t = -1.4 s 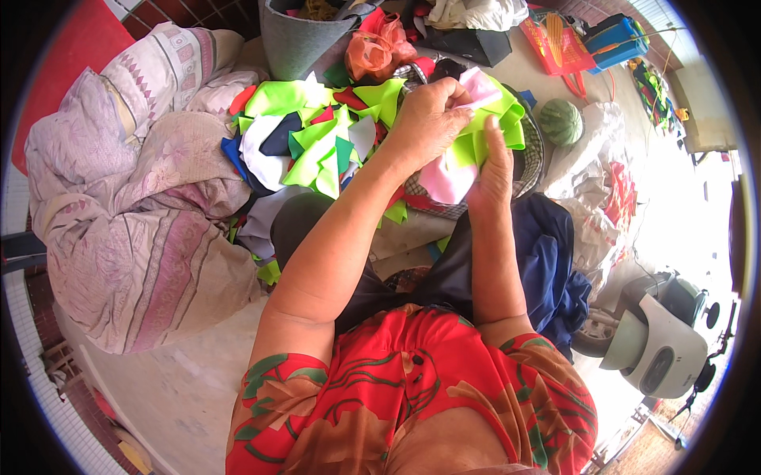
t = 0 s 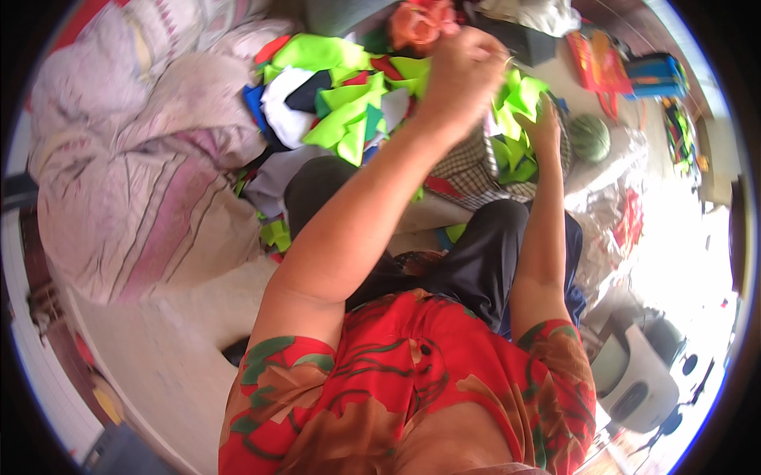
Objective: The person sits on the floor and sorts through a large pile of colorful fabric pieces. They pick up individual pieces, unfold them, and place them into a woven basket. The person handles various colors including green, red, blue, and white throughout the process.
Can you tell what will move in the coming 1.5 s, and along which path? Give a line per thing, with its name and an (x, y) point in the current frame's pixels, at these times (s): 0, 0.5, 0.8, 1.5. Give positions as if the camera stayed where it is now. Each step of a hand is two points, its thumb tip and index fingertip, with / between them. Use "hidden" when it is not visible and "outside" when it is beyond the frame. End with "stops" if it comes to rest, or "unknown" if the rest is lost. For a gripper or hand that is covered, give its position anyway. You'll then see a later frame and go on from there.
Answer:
pink and lime green fabric bunch: (514, 113) (451, 86) (451, 86) hidden
lime, dark green and red fabric bunch: (350, 115) (350, 115) (344, 116) (501, 92)
left hand: (508, 59)/(502, 56) (532, 92)/(527, 91) (526, 87)/(523, 89) (477, 35)/(464, 23)
right hand: (523, 109)/(538, 93) (359, 142)/(342, 98) (347, 131)/(342, 117) (475, 64)/(468, 51)

